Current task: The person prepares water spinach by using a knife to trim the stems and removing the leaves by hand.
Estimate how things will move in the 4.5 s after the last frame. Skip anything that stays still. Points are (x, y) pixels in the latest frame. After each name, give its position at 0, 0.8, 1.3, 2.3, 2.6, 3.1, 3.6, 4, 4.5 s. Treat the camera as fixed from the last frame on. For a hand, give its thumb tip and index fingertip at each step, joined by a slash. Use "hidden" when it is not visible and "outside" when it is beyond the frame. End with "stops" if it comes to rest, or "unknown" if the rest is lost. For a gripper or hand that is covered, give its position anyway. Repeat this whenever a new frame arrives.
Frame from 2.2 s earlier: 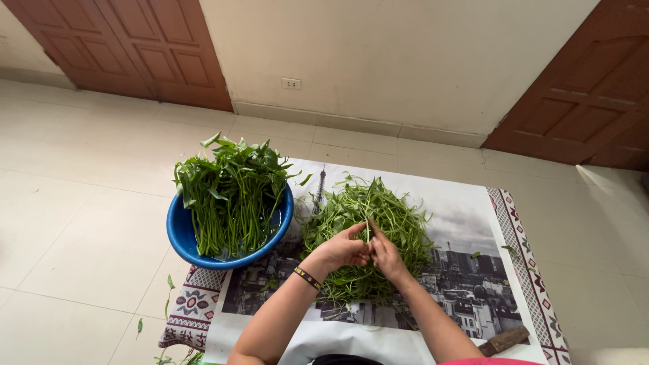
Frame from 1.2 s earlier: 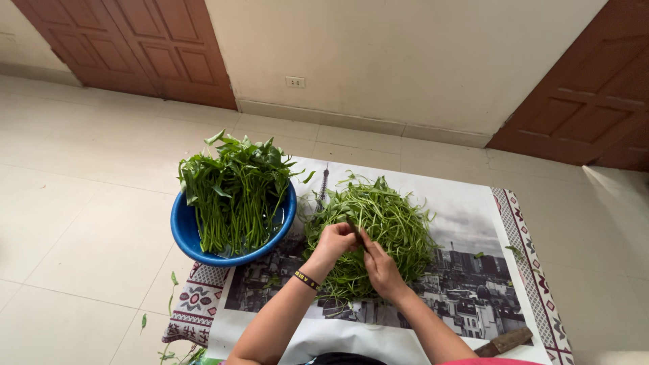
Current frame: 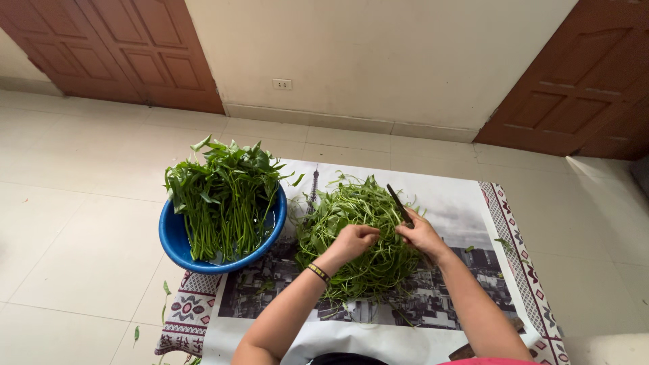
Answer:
small dark-bladed knife: (410, 222) (377, 236) (382, 237) (399, 225) (394, 227) (365, 256) (370, 252) (362, 249) (374, 241)
water spinach stalk: (386, 229) (364, 206) (373, 215) hidden hidden hidden hidden hidden hidden
water spinach stalk: hidden hidden hidden hidden (272, 200) (351, 207) (370, 207) (361, 226) (365, 229)
left hand: (373, 236)/(379, 232) (364, 214)/(367, 211) (371, 228)/(374, 221) (282, 210)/(279, 204) (273, 220)/(271, 216) (348, 208)/(352, 206) (363, 220)/(369, 219) (354, 241)/(359, 237) (365, 251)/(366, 228)
right hand: (399, 230)/(405, 204) (378, 244)/(377, 216) (381, 242)/(378, 215) (401, 219)/(400, 207) (393, 224)/(389, 210) (367, 272)/(363, 236) (373, 264)/(367, 233) (368, 259)/(363, 230) (374, 245)/(371, 220)

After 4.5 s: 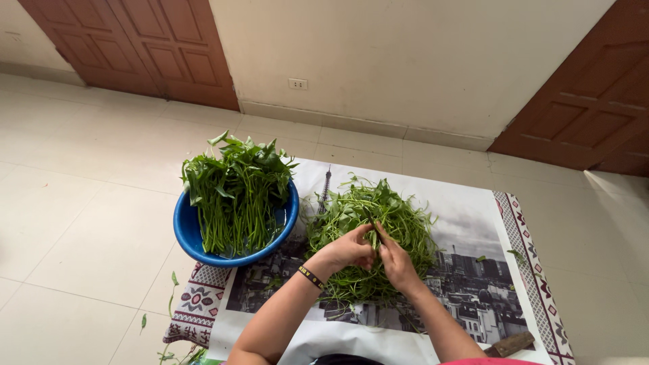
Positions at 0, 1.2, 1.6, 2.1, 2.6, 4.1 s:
small dark-bladed knife: (381, 241) (367, 251) (375, 248) (373, 249) (381, 243) (437, 233)
water spinach stalk: (372, 229) (362, 224) (366, 224) (367, 229) (378, 233) (417, 247)
left hand: (372, 251)/(373, 228) (359, 230)/(364, 229) (365, 242)/(368, 233) (363, 240)/(366, 231) (372, 249)/(380, 221) (407, 250)/(408, 249)
right hand: (381, 245)/(379, 220) (371, 263)/(369, 234) (376, 252)/(373, 227) (374, 251)/(371, 226) (384, 236)/(377, 223) (421, 236)/(438, 216)

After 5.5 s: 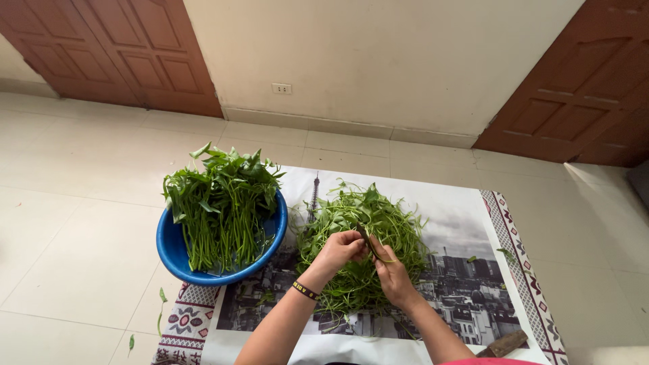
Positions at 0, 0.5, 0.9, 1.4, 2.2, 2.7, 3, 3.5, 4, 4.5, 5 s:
small dark-bladed knife: (374, 253) (397, 260) (404, 268) (361, 267) (369, 265) (379, 248) (383, 245) (364, 268) (373, 254) (382, 247) (386, 248)
water spinach stalk: hidden hidden (317, 203) (356, 216) (362, 242) (367, 247) (365, 245) (355, 240) (362, 236) hidden hidden
left hand: (365, 242)/(370, 240) (331, 214)/(332, 215) (321, 211)/(326, 210) (350, 233)/(352, 235) (358, 252)/(362, 250) (361, 267)/(364, 242) (362, 259)/(369, 240) (355, 245)/(356, 244) (361, 256)/(359, 239) (340, 237)/(342, 224) (268, 227)/(268, 228)
right hand: (378, 262)/(374, 236) (396, 249)/(392, 236) (398, 253)/(395, 245) (364, 274)/(357, 246) (371, 272)/(368, 244) (376, 244)/(373, 225) (385, 233)/(374, 227) (366, 277)/(364, 249) (369, 257)/(366, 233) (380, 235)/(373, 232) (386, 237)/(381, 227)

